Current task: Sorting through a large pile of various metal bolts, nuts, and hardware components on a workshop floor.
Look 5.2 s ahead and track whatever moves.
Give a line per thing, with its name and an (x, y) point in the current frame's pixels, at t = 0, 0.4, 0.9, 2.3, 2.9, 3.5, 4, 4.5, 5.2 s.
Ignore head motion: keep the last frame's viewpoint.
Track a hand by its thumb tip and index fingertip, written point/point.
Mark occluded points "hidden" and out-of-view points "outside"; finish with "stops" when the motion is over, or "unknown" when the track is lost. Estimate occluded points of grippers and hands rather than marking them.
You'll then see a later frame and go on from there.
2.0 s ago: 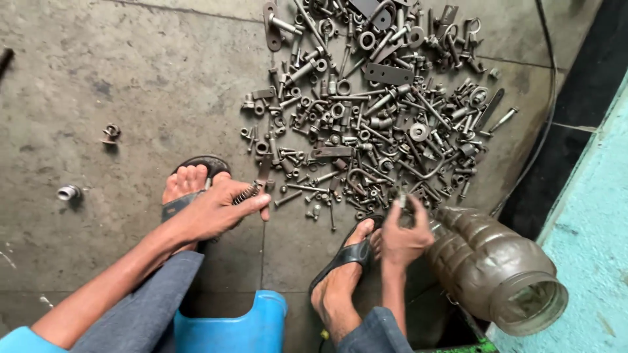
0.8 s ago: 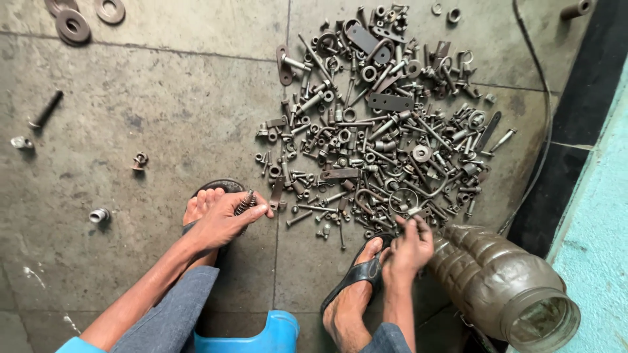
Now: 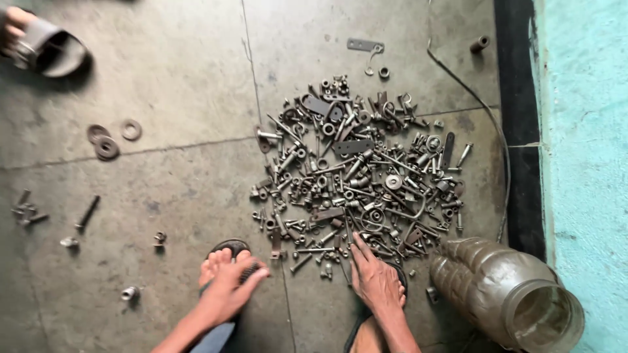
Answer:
metal coil spring: (248, 272) (259, 284) (257, 284) (230, 287) hidden hidden (279, 291) (270, 284) (256, 280)
short steel sleeve: hidden hidden hidden (264, 275) (121, 276) (118, 262) stops
left hand: (260, 276)/(257, 272) (273, 291)/(273, 287) (272, 290)/(271, 282) (256, 291)/(255, 274) (121, 282)/(114, 280) (135, 270)/(123, 266) (290, 295)/(293, 293) (283, 288)/(288, 287) (271, 285)/(274, 278)
right hand: (353, 265)/(352, 247) (356, 203)/(350, 191) (359, 202)/(361, 191) (262, 291)/(255, 281) (273, 275)/(260, 264) (315, 252)/(310, 239) (348, 272)/(335, 257) (359, 225)/(333, 209) (371, 221)/(374, 213)

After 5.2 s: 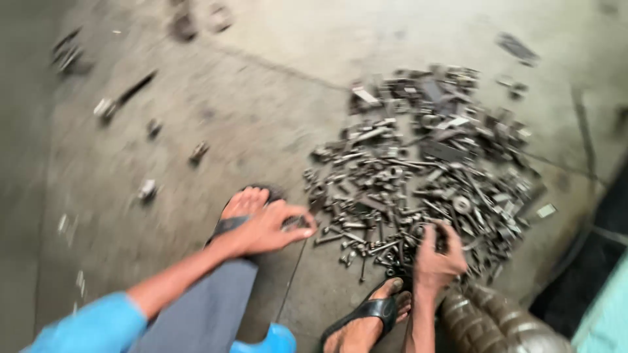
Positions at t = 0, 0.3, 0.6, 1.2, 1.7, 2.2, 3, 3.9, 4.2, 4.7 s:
metal coil spring: (294, 223) (292, 219) (288, 221) (298, 219) (298, 220) (299, 221) (294, 218) (303, 213) stops
wide round washer: (462, 205) (462, 205) (462, 205) (462, 205) (462, 205) (440, 219) (442, 211) stops
wire ring hose clamp: hidden hidden hidden hidden hidden hidden hidden (451, 254) (471, 264) (471, 264)
left hand: (309, 236)/(312, 230) (309, 230)/(309, 226) (305, 231)/(306, 227) (312, 227)/(316, 229) (312, 232)/(317, 228) (312, 234)/(317, 229) (309, 231)/(314, 226) (317, 226)/(323, 221) (316, 225)/(322, 223) (317, 231)/(322, 225)
right hand: (433, 228)/(441, 222) (427, 217)/(427, 186) (386, 236)/(389, 223) (414, 259)/(420, 229) (406, 217)/(417, 199) (434, 227)/(436, 213) (413, 227)/(420, 218) (425, 277)/(443, 261) (394, 274)/(393, 254) (444, 269)/(451, 266)

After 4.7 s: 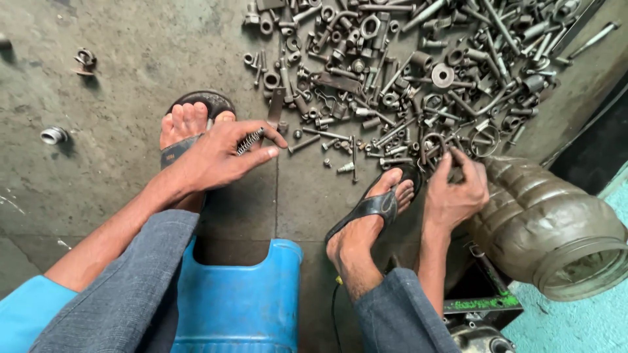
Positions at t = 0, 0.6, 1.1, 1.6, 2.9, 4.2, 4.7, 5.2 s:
metal coil spring: (249, 141) (249, 144) (249, 145) (250, 145) (249, 145) (280, 171) (272, 162) (262, 162)
thick cylindrical metal spacer: hidden (456, 153) (469, 185) (447, 183) (452, 181) hidden hidden hidden
thin silver pin: hidden hidden hidden hidden hidden (301, 181) (295, 163) (292, 171)
left hand: (275, 154)/(281, 143) (276, 161)/(280, 147) (275, 163)/(281, 149) (277, 164)/(280, 150) (277, 165)/(280, 151) (285, 185)/(280, 166) (284, 174)/(276, 160) (280, 178)/(277, 167)
right hand: (447, 155)/(456, 148) (463, 163)/(460, 155) (477, 190)/(463, 182) (455, 199)/(452, 191) (462, 189)/(456, 170) (301, 187)/(300, 142) (397, 95)/(419, 56) (447, 111)/(460, 93)

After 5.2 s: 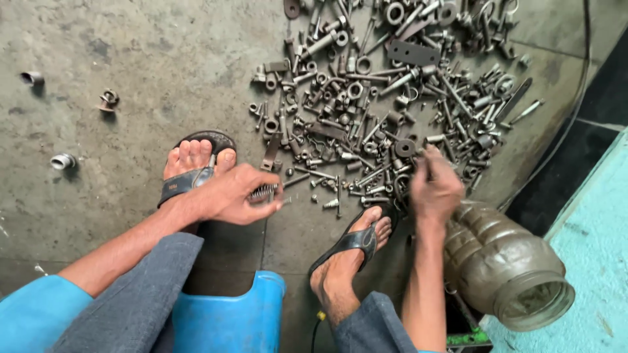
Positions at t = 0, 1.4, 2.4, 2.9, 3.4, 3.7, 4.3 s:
metal coil spring: (262, 192) (261, 195) (251, 194) (250, 194) (251, 191) (250, 185) (246, 183)
thin silver pin: (289, 201) (286, 205) (278, 205) (276, 206) (277, 204) (276, 197) (271, 198)
left hand: (277, 207)/(275, 197) (272, 211)/(269, 203) (265, 212)/(259, 202) (264, 212)/(257, 203) (266, 209)/(260, 200) (266, 206)/(261, 197) (262, 206)/(257, 196)
right hand: (422, 156)/(431, 143) (341, 168)/(345, 158) (534, 55)/(541, 40) (534, 54)/(543, 45) (558, 82)/(559, 76) (534, 51)/(537, 49) (437, 136)/(445, 130)

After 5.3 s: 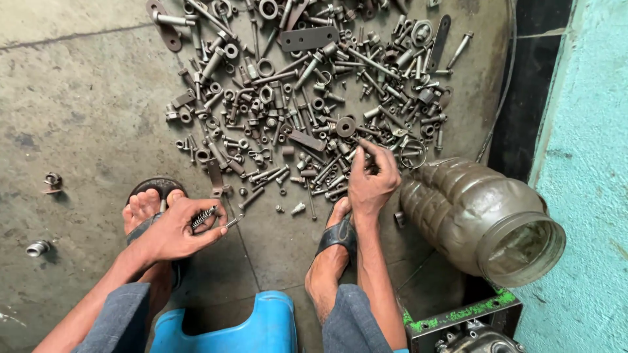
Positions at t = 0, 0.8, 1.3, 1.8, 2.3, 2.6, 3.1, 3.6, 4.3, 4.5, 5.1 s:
thin silver pin: (234, 222) (235, 223) (234, 222) (233, 222) (227, 220) (230, 220) (229, 219) (224, 220) (227, 211) (217, 221) (220, 223)
dark steel rod: hidden hidden (433, 118) (423, 212) (394, 178) (412, 166) hidden hidden hidden hidden hidden
flanged metal bushing: hidden hidden hidden hidden hidden hidden hidden hidden (210, 171) (161, 163) (26, 139)
grimy plastic jar: (481, 220) (511, 241) (509, 236) (487, 228) stops
left hand: (225, 232)/(220, 227) (225, 233)/(221, 227) (224, 234)/(221, 227) (223, 233)/(218, 225) (217, 231)/(216, 225) (219, 232)/(217, 224) (219, 230)/(215, 222) (215, 231)/(210, 225) (214, 228)/(213, 217) (203, 230)/(205, 221) (203, 237)/(194, 224)
right hand: (364, 149)/(366, 141) (440, 149)/(453, 144) (419, 124)/(445, 119) (416, 224)/(428, 189) (407, 181)/(400, 160) (418, 159)/(427, 148) (416, 131)/(427, 125) (425, 144)/(427, 134) (153, 209)/(150, 188) (80, 233)/(83, 213) (94, 170)/(58, 148)

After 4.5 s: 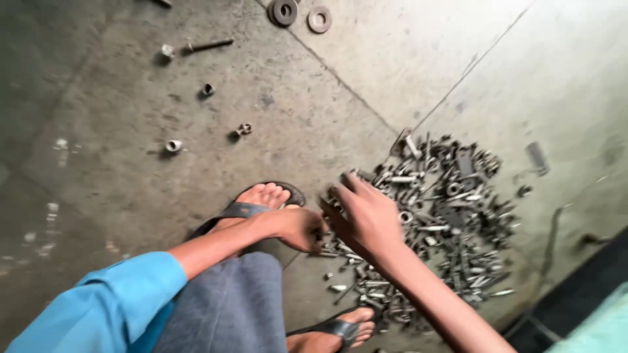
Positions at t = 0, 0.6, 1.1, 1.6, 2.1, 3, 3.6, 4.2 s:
metal coil spring: (320, 235) (318, 241) (312, 241) (318, 222) stops
thin silver pin: (328, 255) (325, 257) (322, 259) (330, 242) stops
flanged metal bushing: (351, 195) (298, 92) stops
left hand: (317, 252)/(316, 243) (312, 255)/(309, 238) (312, 258)/(309, 252) (322, 243)/(317, 237) stops
right hand: (325, 206)/(338, 199) (348, 175)/(354, 150) (463, 330)/(470, 329) (482, 341)/(501, 352) (493, 321)/(503, 323) (473, 320)/(485, 327) (409, 300)/(422, 278) (443, 351)/outside

